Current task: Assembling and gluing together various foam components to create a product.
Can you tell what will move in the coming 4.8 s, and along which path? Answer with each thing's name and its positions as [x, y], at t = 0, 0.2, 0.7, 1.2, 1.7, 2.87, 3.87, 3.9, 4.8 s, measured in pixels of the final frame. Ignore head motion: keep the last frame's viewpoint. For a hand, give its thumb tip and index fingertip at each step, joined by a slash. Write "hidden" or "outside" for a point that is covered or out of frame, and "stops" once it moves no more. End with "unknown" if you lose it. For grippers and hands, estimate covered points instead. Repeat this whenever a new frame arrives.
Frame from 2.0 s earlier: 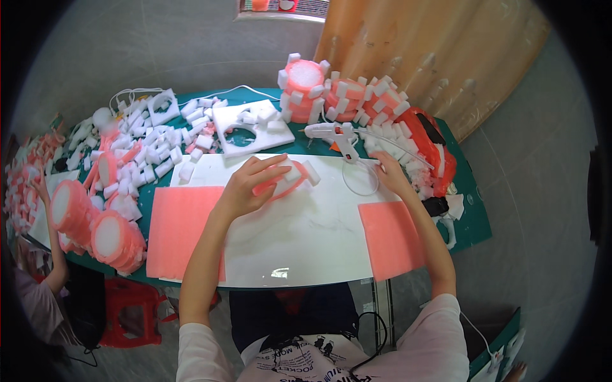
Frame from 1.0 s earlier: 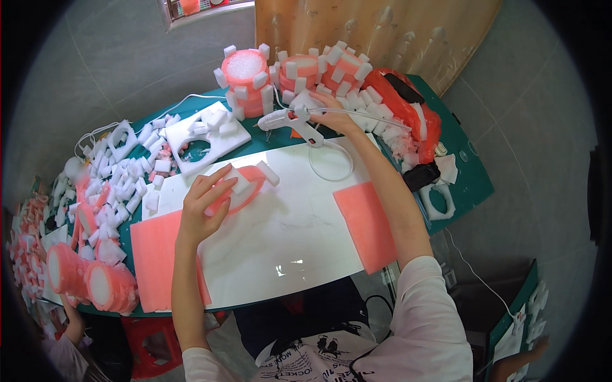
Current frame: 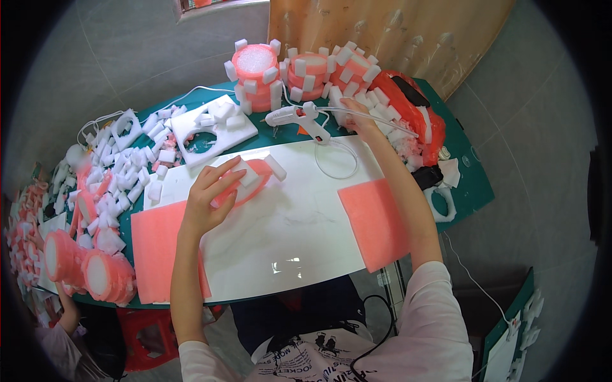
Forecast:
handful of white foam blocks: [227, 112] [227, 112] [227, 112] [227, 112] [227, 112] [228, 114] [217, 108] [213, 104] hidden
left hand: [231, 194]/[242, 173] [231, 195]/[243, 173] [233, 193]/[246, 174] [234, 194]/[245, 174] [236, 193]/[248, 174] [242, 194]/[253, 176] [245, 197]/[259, 178] [245, 197]/[258, 179] unknown
right hand: [342, 98]/[338, 102] [335, 100]/[333, 105] [337, 103]/[340, 98] [351, 100]/[348, 91] [352, 109]/[346, 97] [248, 123]/[209, 110] [226, 120]/[207, 102] [222, 117]/[201, 99] [391, 104]/[370, 90]

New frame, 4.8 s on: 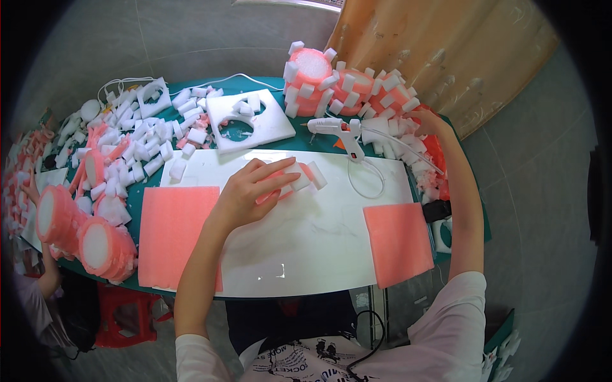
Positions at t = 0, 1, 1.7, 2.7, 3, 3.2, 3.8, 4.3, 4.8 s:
bunch of white foam blocks: [246, 108] [246, 108] [246, 108] [246, 108] [247, 105] [248, 104] [248, 72] [410, 89] [421, 118]
right hand: [418, 136]/[402, 118] [409, 127]/[419, 118] [439, 95]/[433, 97] [240, 108]/[227, 92] [252, 119]/[243, 105] [251, 115]/[243, 103] [243, 87]/[244, 76] [404, 92]/[398, 88] [414, 119]/[419, 115]

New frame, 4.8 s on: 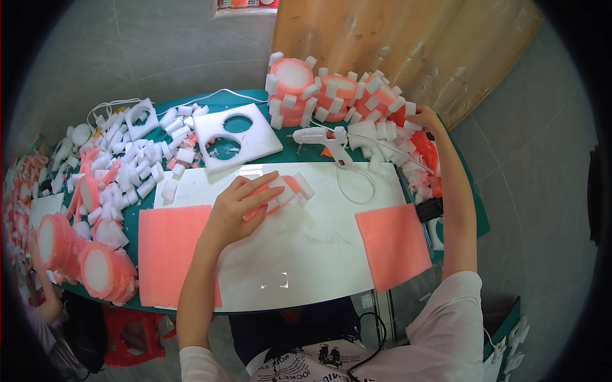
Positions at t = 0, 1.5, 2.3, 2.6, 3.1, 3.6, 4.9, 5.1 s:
white foam plate with two holes: [236, 137] [236, 137] [236, 137] [236, 137] [235, 133] [219, 68] [207, 101] [216, 82]
bunch of white foam blocks: [411, 117] [406, 133] hidden hidden hidden hidden hidden hidden
pink foam scrap: hidden hidden hidden hidden hidden [199, 139] [174, 135] [175, 134]
left hand: [260, 206]/[280, 191] [265, 205]/[283, 189] [267, 204]/[287, 188] [267, 207]/[286, 191] [268, 206]/[288, 193] [273, 205]/[289, 191] [278, 206]/[298, 191] [275, 204]/[295, 188]
right hand: [405, 118]/[409, 114] [377, 170]/[379, 155] [402, 173]/[401, 160] [310, 179]/[309, 174] [233, 165]/[228, 158] [206, 113]/[202, 109] [198, 148]/[200, 144] [217, 139]/[215, 136]

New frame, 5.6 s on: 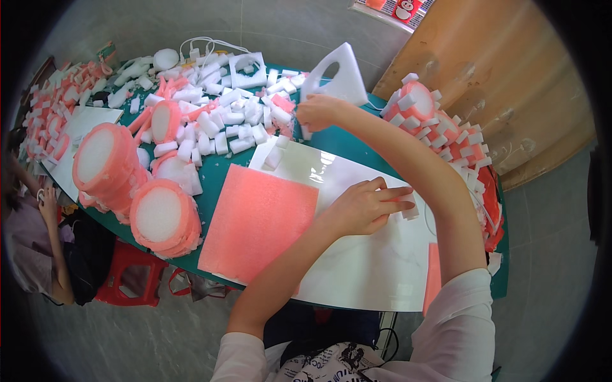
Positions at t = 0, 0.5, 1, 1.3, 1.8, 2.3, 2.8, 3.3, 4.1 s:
white foam plate with two holes: [335, 84] [377, 80] [363, 63] [388, 81] [357, 86] [367, 77] [345, 117] [343, 126] [343, 126]
left hand: [383, 213]/[409, 207] [387, 213]/[410, 207] [392, 213]/[411, 205] [392, 213]/[411, 206] [389, 213]/[409, 206] [393, 213]/[409, 206] [392, 214]/[410, 205] [386, 213]/[407, 206] [374, 207]/[396, 199]
right hand: [315, 129]/[315, 126] [361, 120]/[356, 115] [338, 105]/[338, 101] [354, 115]/[353, 110] [337, 126]/[334, 124] [341, 102]/[344, 101] [331, 144]/[334, 142] [330, 134]/[320, 120] outside

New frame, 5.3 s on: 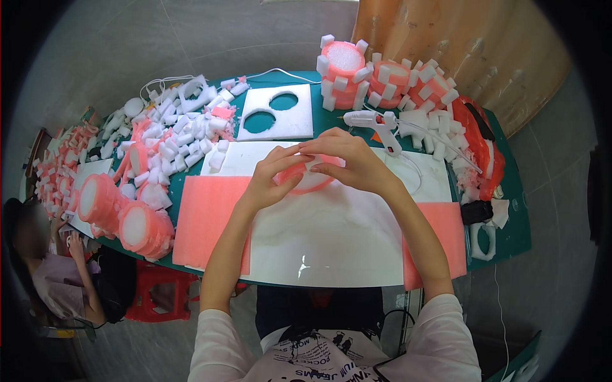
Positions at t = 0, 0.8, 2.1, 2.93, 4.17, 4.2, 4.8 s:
left hand: [299, 177]/[309, 159] [305, 179]/[301, 147] [299, 179]/[309, 163] [291, 188]/[312, 172] [297, 190]/[315, 174] stops
right hand: [315, 173]/[304, 151] [315, 175]/[313, 160] [470, 68]/[465, 52] [487, 127]/[483, 113] [482, 127]/[478, 113] stops

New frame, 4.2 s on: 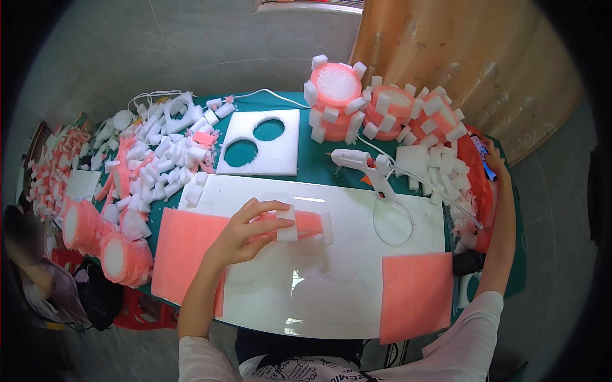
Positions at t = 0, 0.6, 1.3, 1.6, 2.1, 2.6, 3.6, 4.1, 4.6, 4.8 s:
left hand: [272, 238]/[290, 225] [271, 236]/[289, 223] [276, 233]/[294, 221] [284, 229]/[302, 217] [277, 230]/[295, 216] [274, 229]/[291, 216] [268, 226]/[283, 210] stops
right hand: [486, 157]/[483, 142] [489, 154]/[483, 138] [509, 121]/[511, 104] unknown

